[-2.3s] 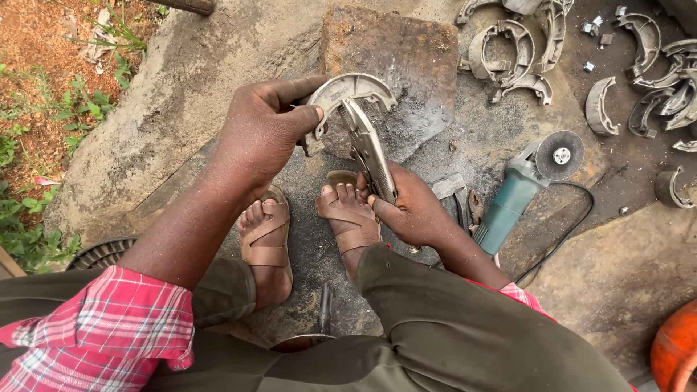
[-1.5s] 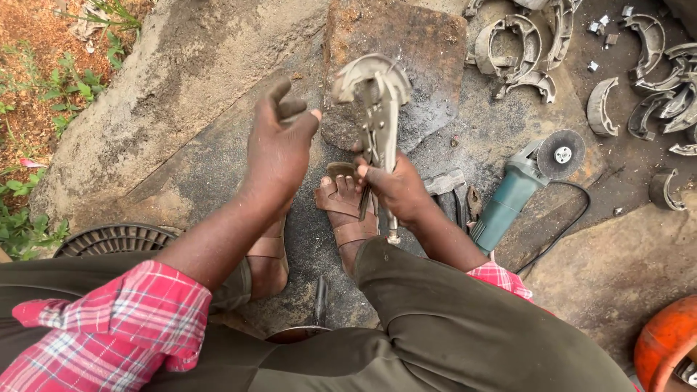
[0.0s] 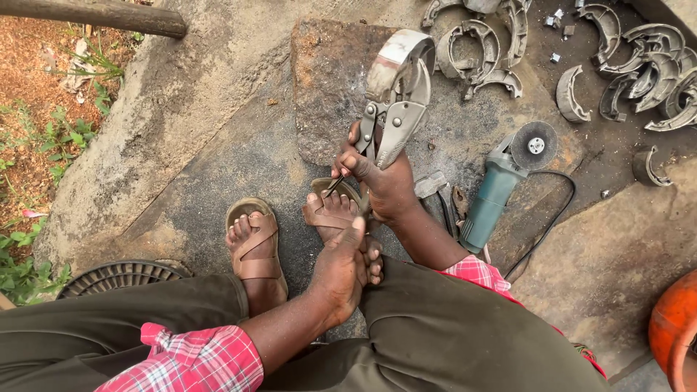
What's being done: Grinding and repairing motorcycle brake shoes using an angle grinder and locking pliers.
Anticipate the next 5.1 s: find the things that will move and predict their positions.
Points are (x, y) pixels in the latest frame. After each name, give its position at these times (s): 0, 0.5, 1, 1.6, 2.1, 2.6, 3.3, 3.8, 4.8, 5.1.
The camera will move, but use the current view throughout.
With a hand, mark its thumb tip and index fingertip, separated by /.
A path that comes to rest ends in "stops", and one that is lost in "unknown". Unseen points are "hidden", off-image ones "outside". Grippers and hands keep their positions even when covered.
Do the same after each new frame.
curved metal brake shoe: (401, 54) (403, 53) (398, 70) (398, 77) (397, 78) (408, 75) stops
silver locking pliers: (387, 136) (385, 140) (382, 151) (332, 113) (341, 115) stops
teal angle grinder: (499, 185) (499, 185) (499, 185) (499, 185) (503, 184) (516, 153) (500, 154) (499, 164) (486, 152) (495, 154)
left hand: (367, 222)/(380, 229) (344, 209)/(352, 247) (359, 202)/(392, 228) (313, 142)/(281, 112) (319, 156)/(287, 94) (474, 250)/(460, 181) (454, 219)/(454, 188) (459, 227)/(438, 181) (450, 219)/(429, 189) (452, 224)/(436, 193)
right hand: (345, 157)/(353, 137) (350, 153)/(350, 137) (398, 160)/(381, 177) (425, 205)/(436, 194) (484, 195)/(507, 196) (488, 173)/(486, 169) (505, 160)/(470, 141) (511, 169)/(472, 152) outside/(609, 188) (660, 211)/(554, 177)

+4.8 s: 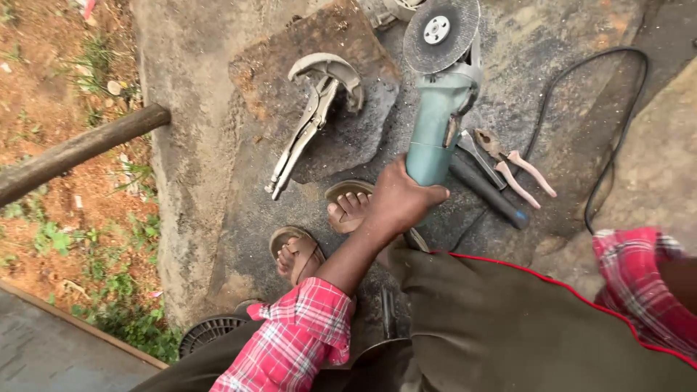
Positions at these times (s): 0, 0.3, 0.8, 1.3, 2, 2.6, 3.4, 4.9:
teal angle grinder: (439, 114) (450, 112) (443, 110) (446, 111) (447, 111) (455, 113) (473, 123) (456, 121)
left hand: (446, 193)/(421, 164) (450, 197)/(430, 166) (448, 191)/(429, 164) (447, 189)/(427, 163) (449, 190)/(428, 168) (456, 191)/(430, 168) (447, 194)/(433, 176) (439, 195)/(418, 162)
right hand: outside/(627, 88) (692, 107)/(546, 102) (493, 102)/(439, 96) (486, 109)/(431, 104) (487, 111)/(433, 105) (496, 114)/(441, 106) (483, 115)/(427, 108) (488, 117)/(430, 107)

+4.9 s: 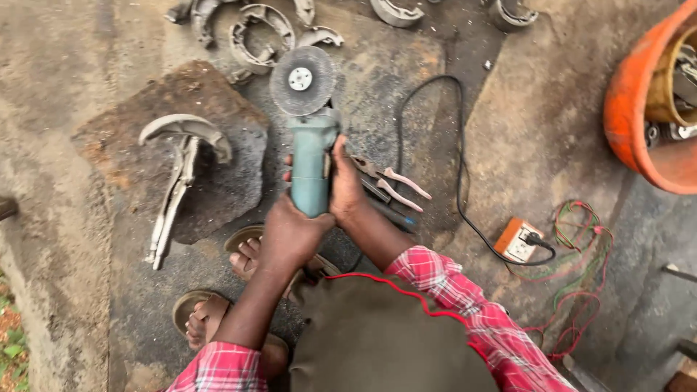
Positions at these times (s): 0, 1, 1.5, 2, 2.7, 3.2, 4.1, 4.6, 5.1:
left hand: (330, 215)/(305, 192) (324, 222)/(298, 205) (330, 221)/(303, 203) (332, 220)/(306, 200) (332, 220)/(304, 200) (333, 220)/(304, 200) (334, 220)/(306, 200) (336, 216)/(308, 195) (330, 217)/(309, 202)
right hand: (347, 137)/(298, 141) (340, 142)/(290, 147) (346, 140)/(297, 142) (350, 141)/(300, 142) (350, 141)/(299, 142) (349, 141)/(299, 142) (353, 140)/(301, 141) (351, 133)/(297, 139) (339, 116)/(290, 139)

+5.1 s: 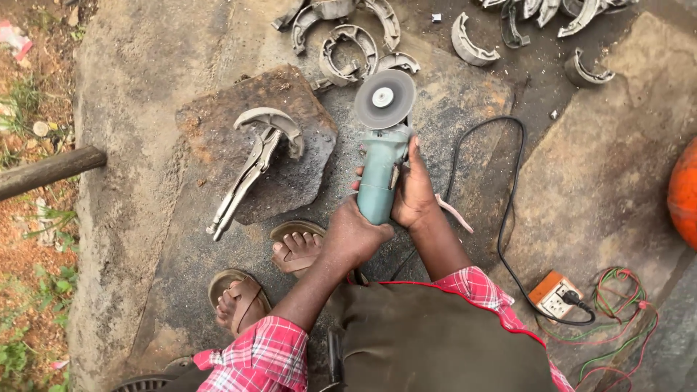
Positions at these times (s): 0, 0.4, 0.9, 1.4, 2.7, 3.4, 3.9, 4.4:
curved metal brake shoe: (274, 119) (274, 119) (270, 116) (273, 105) (275, 94) stops
silver locking pliers: (246, 180) (246, 180) (239, 180) (249, 170) (250, 157) stops
teal angle grinder: (381, 166) (379, 172) (361, 179) (356, 164) (344, 157) stops
left hand: (388, 227)/(369, 209) (352, 244)/(326, 227) (240, 204)/(187, 187) (250, 192)/(186, 183) (247, 191)/(195, 186) (246, 189)/(199, 187) (245, 189)/(201, 190) (245, 187)/(205, 190)
right hand: (422, 141)/(370, 150) (362, 199)/(366, 180) (355, 208)/(367, 179) (352, 198)/(364, 174) (345, 191)/(355, 168) (344, 189)/(355, 164) stops

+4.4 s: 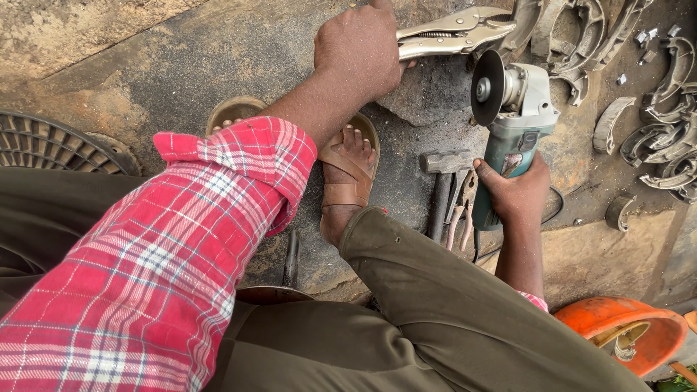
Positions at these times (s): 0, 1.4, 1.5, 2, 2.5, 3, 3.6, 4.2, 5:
left hand: (405, 62)/(364, 10) (404, 60)/(374, 28) stops

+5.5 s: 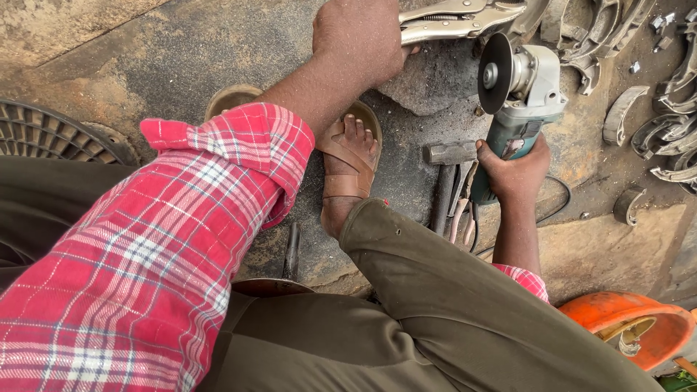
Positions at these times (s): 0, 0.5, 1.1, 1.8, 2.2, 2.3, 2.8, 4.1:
left hand: (410, 46)/(382, 18) (411, 44)/(387, 13) (410, 45)/(384, 15) (408, 43)/(379, 16) (406, 48)/outside (406, 48)/outside (407, 48)/outside (407, 47)/(373, 16)

